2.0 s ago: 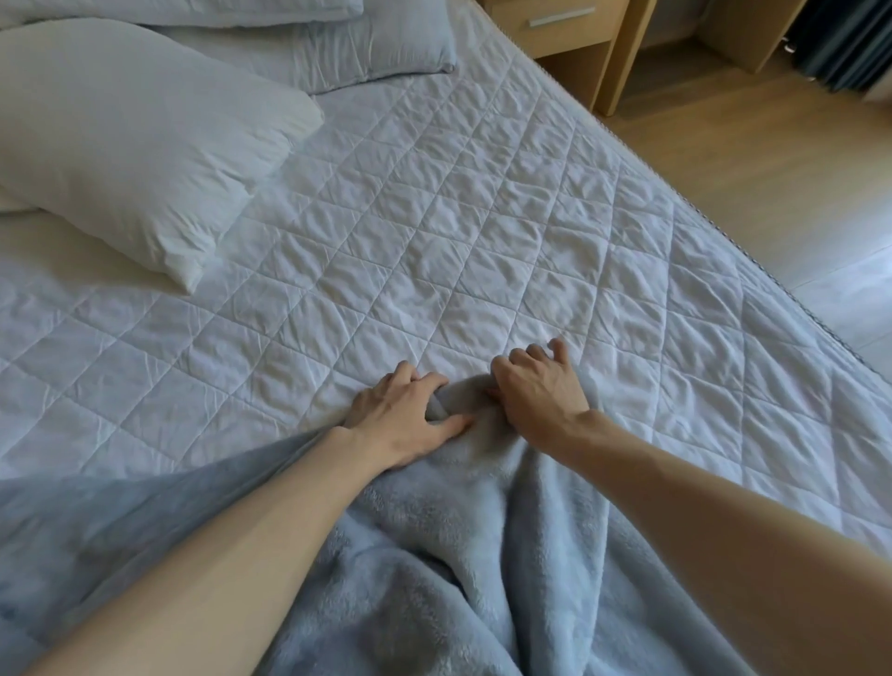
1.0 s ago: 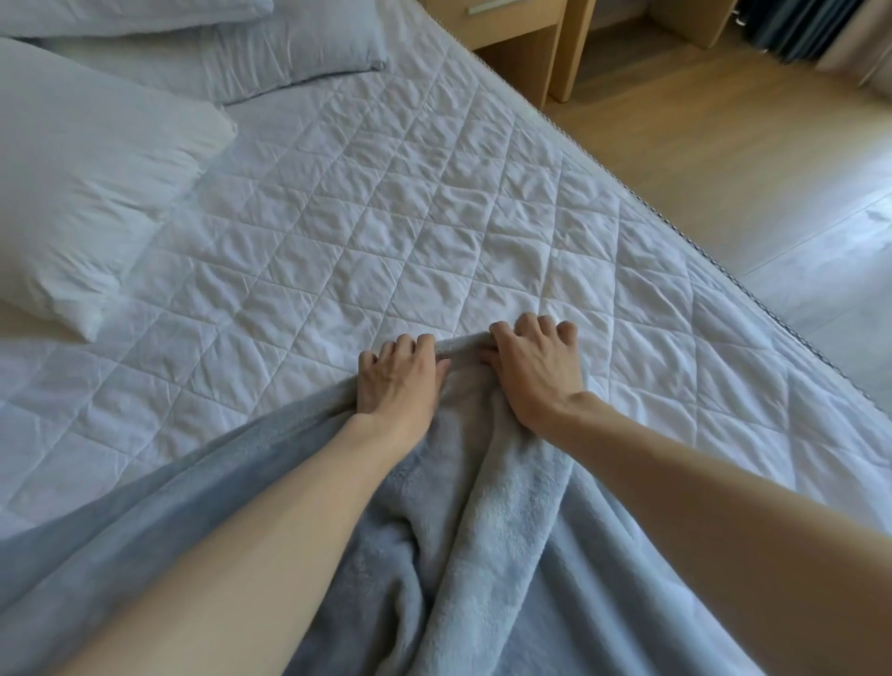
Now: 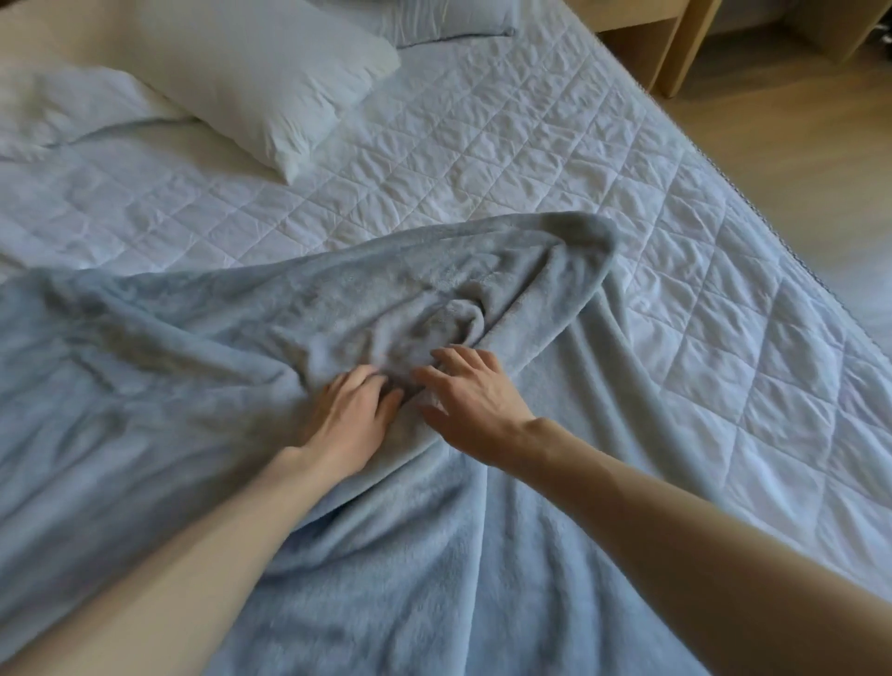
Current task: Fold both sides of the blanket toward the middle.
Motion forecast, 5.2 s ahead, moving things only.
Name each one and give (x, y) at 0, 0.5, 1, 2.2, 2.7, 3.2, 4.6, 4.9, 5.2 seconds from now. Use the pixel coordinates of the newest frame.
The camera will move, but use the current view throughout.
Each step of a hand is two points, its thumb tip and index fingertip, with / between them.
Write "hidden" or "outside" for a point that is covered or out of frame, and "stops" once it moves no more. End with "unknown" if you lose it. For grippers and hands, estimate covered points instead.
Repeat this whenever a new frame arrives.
grey fleece blanket: (307, 460) (307, 460) (328, 483) (396, 458) (412, 439) (411, 422) (404, 415) stops
left hand: (395, 388)/(389, 384) (241, 556)/(243, 522) (194, 601)/(153, 654) outside outside outside/(820, 643) (666, 413)/(643, 374) (611, 339)/(594, 307) (573, 271)/(576, 255)
right hand: (420, 401)/(412, 365) (291, 594)/(268, 533) (237, 619)/(203, 582) outside outside outside (716, 456)/(716, 418) (637, 357)/(641, 330) (610, 291)/(609, 277)

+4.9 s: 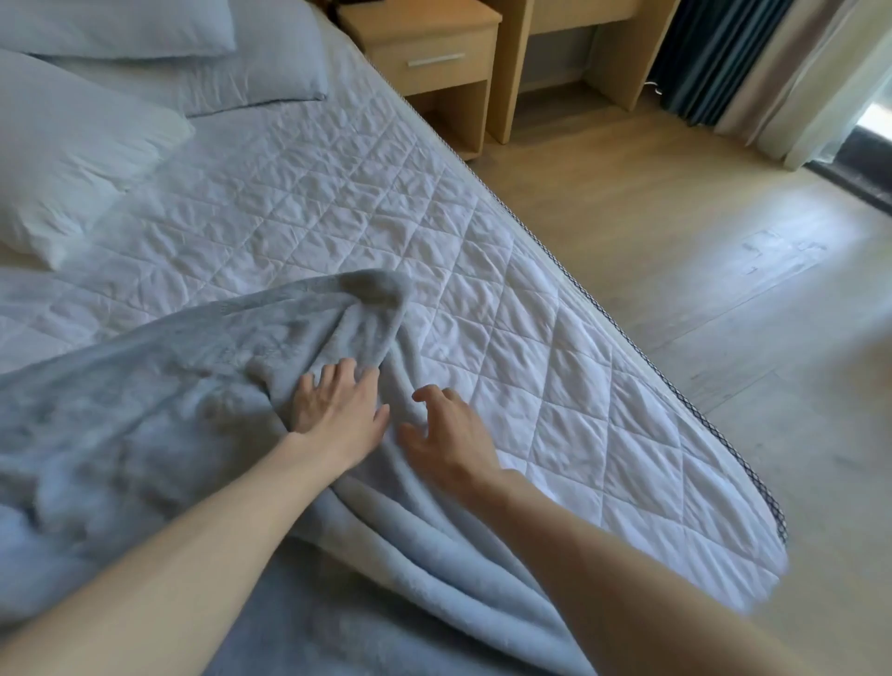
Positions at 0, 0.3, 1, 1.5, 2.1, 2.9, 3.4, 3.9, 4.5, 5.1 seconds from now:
grey fleece blanket: (223, 509) (223, 509) (261, 483) (281, 459) (282, 471) (233, 502) (242, 480) (254, 463) (252, 464) (250, 495)
left hand: (389, 399)/(374, 368) (354, 333)/(361, 315) (329, 290)/(315, 282) (308, 246)/(293, 250) (360, 269)/(346, 247) (384, 362)/(371, 340) (406, 366)/(408, 339) (415, 363)/(431, 351) (461, 405)/(471, 368) (488, 518)/(523, 495)
right hand: (403, 417)/(414, 386) (384, 350)/(389, 334) (384, 249)/(383, 231) (388, 223)/(382, 223) (374, 279)/(398, 263) (389, 406)/(402, 417) (436, 414)/(441, 403) (461, 416)/(473, 424) (482, 427)/(495, 439) (556, 605)/(568, 598)

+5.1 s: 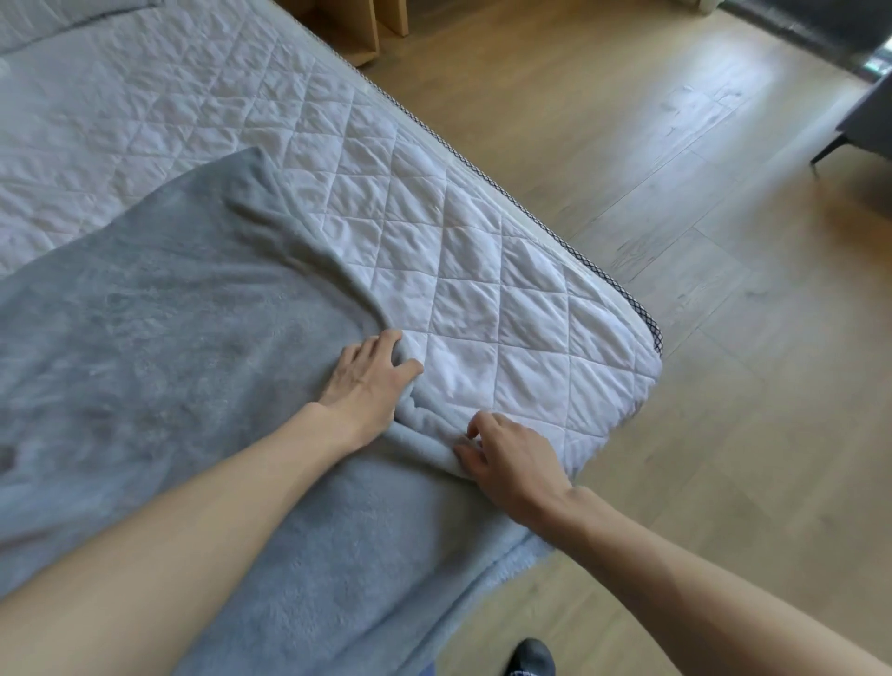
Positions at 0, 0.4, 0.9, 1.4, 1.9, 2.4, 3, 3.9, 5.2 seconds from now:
grey fleece blanket: (195, 432) (173, 439) (194, 434) (154, 480) (165, 454) (165, 454) (216, 446) (210, 457) (134, 481)
left hand: (391, 385)/(422, 361) (428, 425)/(432, 411) (473, 439)/(479, 394) (363, 393)/(355, 345) (256, 307)/(249, 275) (231, 237)/(228, 217) (148, 221)/(133, 202) (28, 282)/(26, 275) outside
right hand: (453, 436)/(469, 431) (498, 468)/(500, 469) (543, 487)/(542, 487) (419, 413)/(421, 395) (309, 310)/(310, 292) (279, 229)/(281, 219) (252, 172)/(256, 149) (119, 216)/(129, 213) outside

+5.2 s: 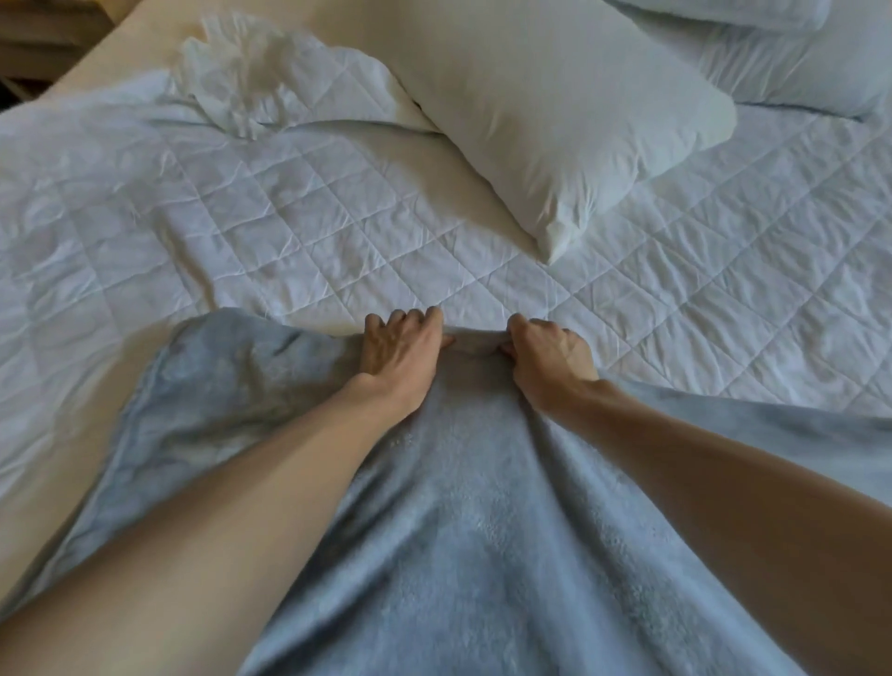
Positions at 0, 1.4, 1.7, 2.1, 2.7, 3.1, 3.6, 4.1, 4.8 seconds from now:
grey fleece blanket: (474, 544) (581, 575) (510, 552) (408, 524) (373, 498) (360, 490) (356, 514) outside outside
left hand: (439, 332)/(429, 327) (637, 365)/(610, 379) (476, 342)/(458, 349) (278, 322)/(267, 340) (243, 280)/(222, 309) (257, 313)/(245, 278) (251, 381)/(234, 330) (78, 600)/(57, 531) outside
right hand: (515, 333)/(518, 342) (702, 370)/(720, 395) (526, 349)/(534, 350) (304, 342)/(327, 332) (309, 300)/(334, 304) (256, 363)/(273, 324) (254, 398)/(267, 340) (84, 642)/(119, 531) outside

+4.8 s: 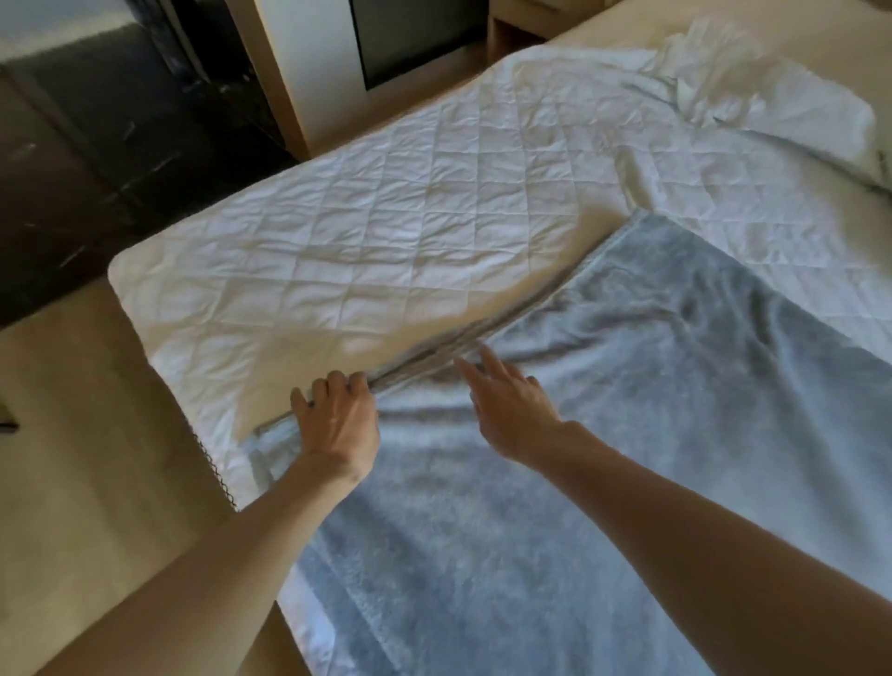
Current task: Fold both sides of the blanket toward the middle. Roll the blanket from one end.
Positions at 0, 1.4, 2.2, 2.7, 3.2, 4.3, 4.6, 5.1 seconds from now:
grey fleece blanket: (613, 481) (575, 465) outside outside outside outside outside outside
left hand: (361, 402)/(354, 386) (394, 416)/(376, 404) outside outside unknown
right hand: (482, 397)/(457, 352) (461, 392)/(446, 380) (771, 672)/(746, 638) outside outside unknown

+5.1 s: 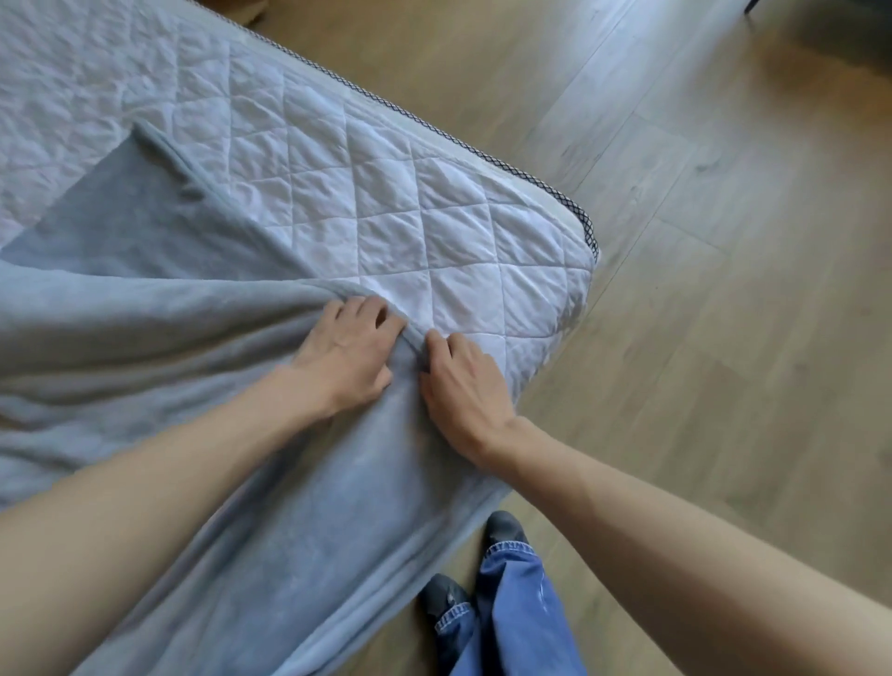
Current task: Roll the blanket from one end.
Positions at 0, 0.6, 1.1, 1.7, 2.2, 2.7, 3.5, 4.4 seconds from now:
grey fleece blanket: (195, 418) (208, 405) (160, 428) (213, 419) (239, 410) (238, 396) (134, 371) (142, 335)
left hand: (387, 365)/(396, 322) (387, 350)/(364, 323) (384, 373)/(332, 364) (397, 367)/(364, 349) (405, 364)/(373, 342) (399, 333)/(370, 320) (167, 255)/(178, 266) outside
right hand: (435, 365)/(432, 340) (432, 381)/(454, 376) (392, 392)/(421, 415) (407, 410)/(433, 434) (435, 395)/(468, 405) (436, 370)/(467, 376) (191, 277)/(218, 277) (4, 367)/(40, 328)

